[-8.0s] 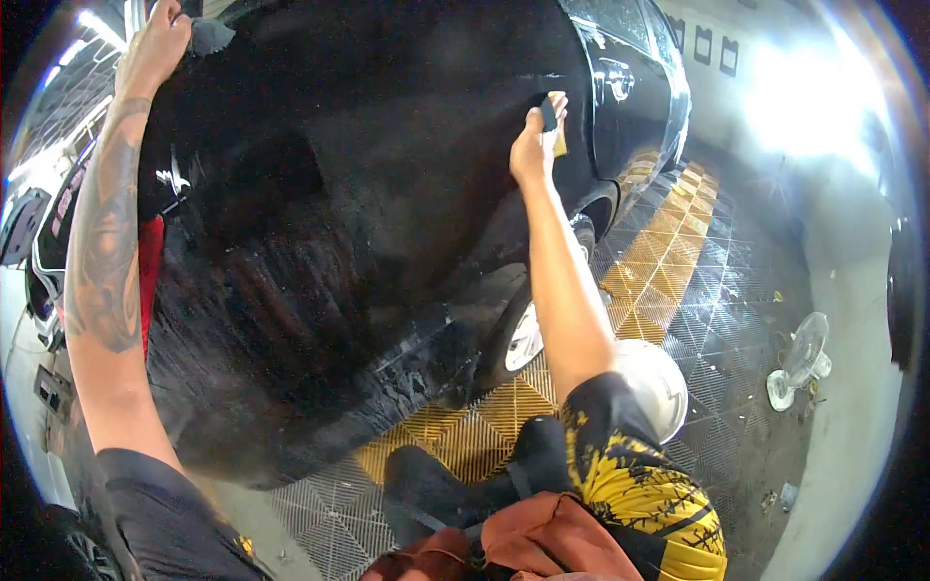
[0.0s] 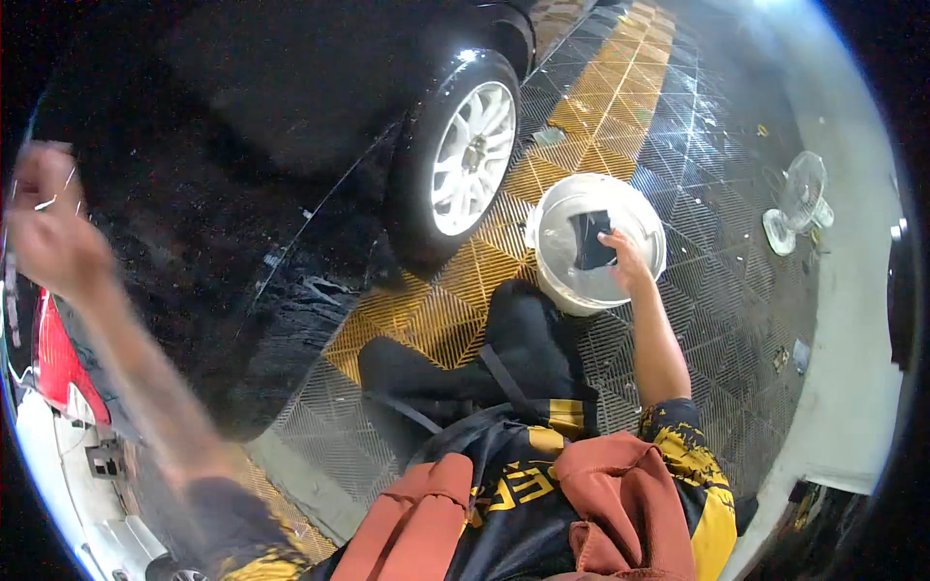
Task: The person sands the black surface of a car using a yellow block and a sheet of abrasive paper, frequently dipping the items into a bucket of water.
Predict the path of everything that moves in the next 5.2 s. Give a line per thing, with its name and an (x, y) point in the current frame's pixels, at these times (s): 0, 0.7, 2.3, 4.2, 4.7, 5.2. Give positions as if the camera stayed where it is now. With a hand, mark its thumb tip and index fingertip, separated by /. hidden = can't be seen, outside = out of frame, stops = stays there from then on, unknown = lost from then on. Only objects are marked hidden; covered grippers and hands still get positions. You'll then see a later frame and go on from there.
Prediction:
yellow-backed black sandpaper sheet: (591, 240) (563, 231) (416, 91) (617, 223) (640, 238) (675, 261)
dark sandpaper sheet: hidden hidden hidden (598, 222) (614, 238) (631, 227)
left hand: (51, 158)/(53, 147) (548, 238)/(554, 226) unknown
right hand: (597, 244)/(592, 239) (583, 217)/(594, 202) (409, 103)/(419, 80) (636, 228)/(634, 216) (660, 246)/(654, 236) (691, 291)/(687, 277)

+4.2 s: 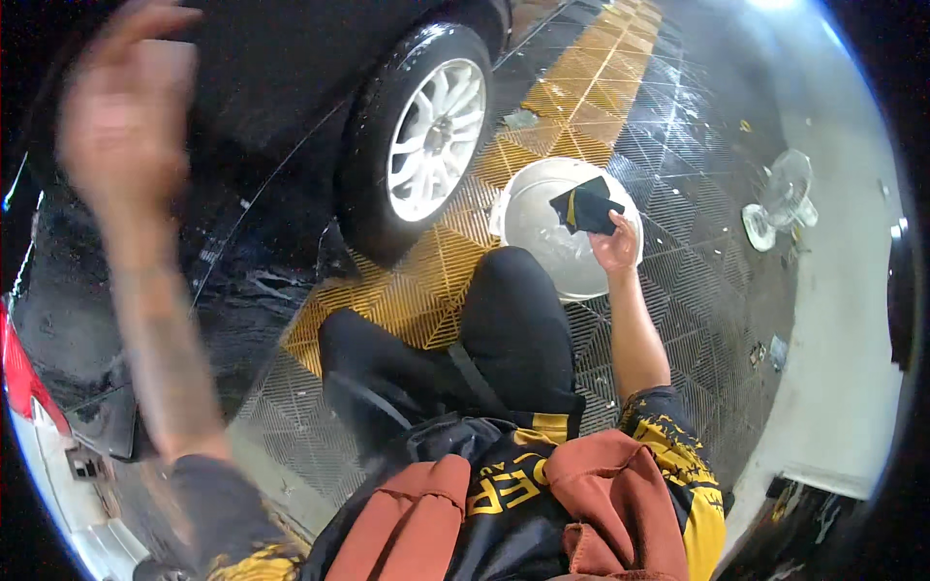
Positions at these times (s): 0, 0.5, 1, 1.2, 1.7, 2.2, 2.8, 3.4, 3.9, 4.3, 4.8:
yellow-backed black sandpaper sheet: (589, 209) (613, 225) (650, 251) (660, 264) (624, 231) (601, 232) (600, 233) (611, 224) (570, 190) (494, 173) (464, 196)
dark sandpaper sheet: (568, 208) (585, 224) (604, 213) (593, 221) (556, 188) (564, 261) (564, 261) (564, 261) hidden hidden hidden
yellow-backed black sandpaper sheet: hidden hidden hidden hidden hidden hidden hidden (516, 177) (449, 176) (413, 162) (411, 180)
left hand: (282, 80)/(290, 49) (589, 234)/(602, 203) (587, 217)/(587, 223) (587, 228)/(582, 221) (539, 222)/(538, 217) (521, 263)/(520, 252) (514, 257)/(512, 250) (511, 173)/(509, 150) (435, 167)/(447, 155) (423, 164)/(415, 149) (423, 179)/(420, 168)
right hand: (608, 215)/(607, 203) (634, 235)/(628, 224) (666, 283)/(662, 269) (669, 295)/(660, 283) (623, 251)/(644, 234) (605, 259)/(622, 233) (602, 263)/(620, 232) (604, 247)/(627, 227) (578, 206)/(593, 179) (520, 200)/(517, 168) (480, 198)/(474, 180)

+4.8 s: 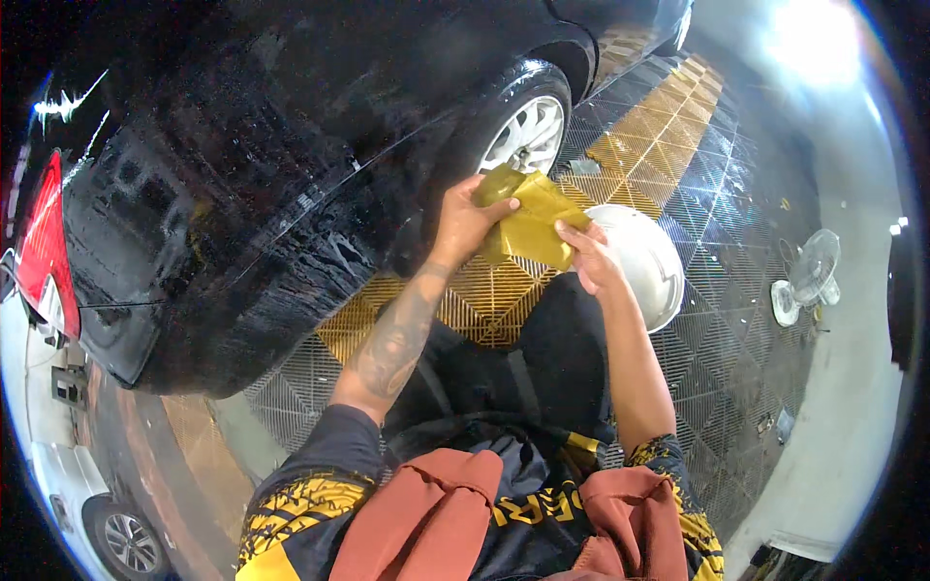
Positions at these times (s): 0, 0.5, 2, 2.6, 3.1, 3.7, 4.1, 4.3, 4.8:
yellow-backed black sandpaper sheet: (543, 222) (533, 218) (537, 236) (525, 233) (534, 237) (539, 217) (543, 239) stops
yellow-backed black sandpaper sheet: (498, 196) (526, 213) hidden hidden hidden hidden hidden hidden hidden
left hand: (511, 198)/(508, 188) (504, 185)/(507, 185) (519, 215)/(517, 202) (512, 195)/(508, 187) (503, 172)/(501, 158) (505, 142)/(500, 132) (524, 193)/(525, 185) (527, 192)/(531, 173) (518, 192)/(514, 153)
right hand: (559, 227)/(553, 210) (565, 217)/(552, 207) (578, 202)/(590, 196) (571, 209)/(573, 184) (581, 193)/(580, 174) (551, 236)/(548, 186) (592, 215)/(572, 205) (586, 204)/(577, 198) (595, 200)/(595, 190)

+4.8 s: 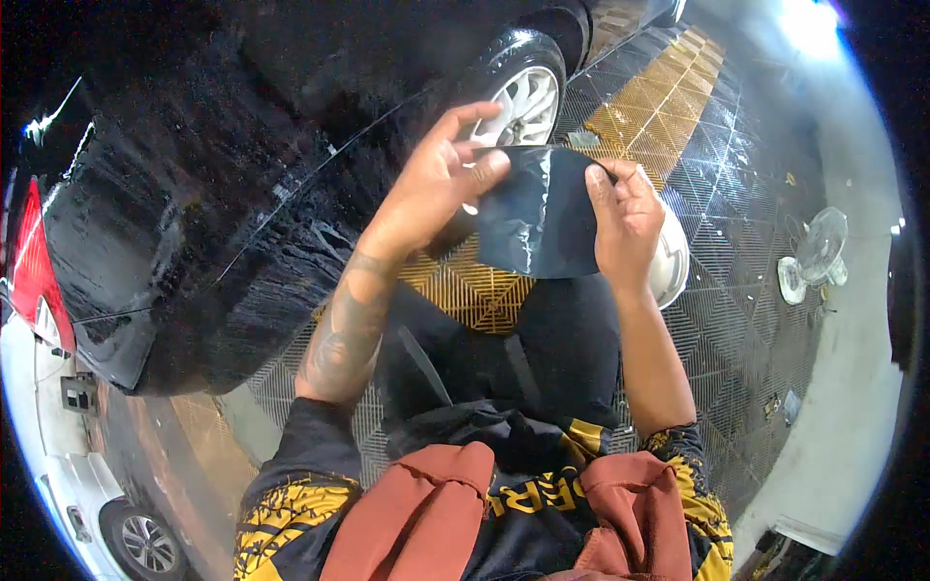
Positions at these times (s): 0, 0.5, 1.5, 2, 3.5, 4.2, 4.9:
yellow-backed black sandpaper sheet: (539, 212) (545, 225) (571, 330) (581, 344) (571, 344) (559, 344) (570, 346)
left hand: (504, 167)/(500, 126) (506, 240)/(523, 194) (545, 308)/(549, 277) (594, 308)/(602, 294) (589, 310)/(598, 301) (579, 303)/(579, 297) (579, 328)/(582, 319)
right hand: (591, 173)/(591, 162) (575, 189)/(566, 182) (613, 320)/(614, 297) (608, 317)/(625, 287) (596, 324)/(615, 298) (593, 327)/(600, 306) (606, 315)/(604, 307)

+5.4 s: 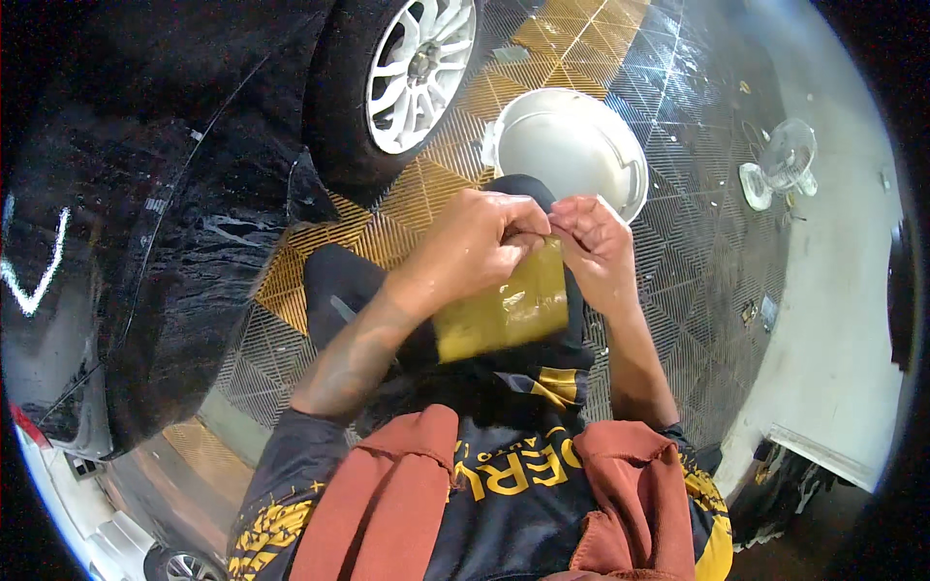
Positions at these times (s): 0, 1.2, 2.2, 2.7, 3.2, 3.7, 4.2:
yellow-backed black sandpaper sheet: (504, 305) (518, 288) (543, 271) (534, 269) (531, 276) (530, 286) (529, 284)
left hand: (531, 246)/(540, 232) (532, 253)/(527, 247) (534, 265)/(530, 228) (498, 247)/(496, 227) (499, 252)/(494, 234) (503, 259)/(499, 259) (479, 268)/(485, 246)
right hand: (555, 228)/(558, 208) (558, 253)/(559, 240) (586, 239)/(581, 239) (597, 227)/(600, 224) (586, 231)/(589, 228) (578, 234)/(578, 236) (579, 233)/(580, 234)

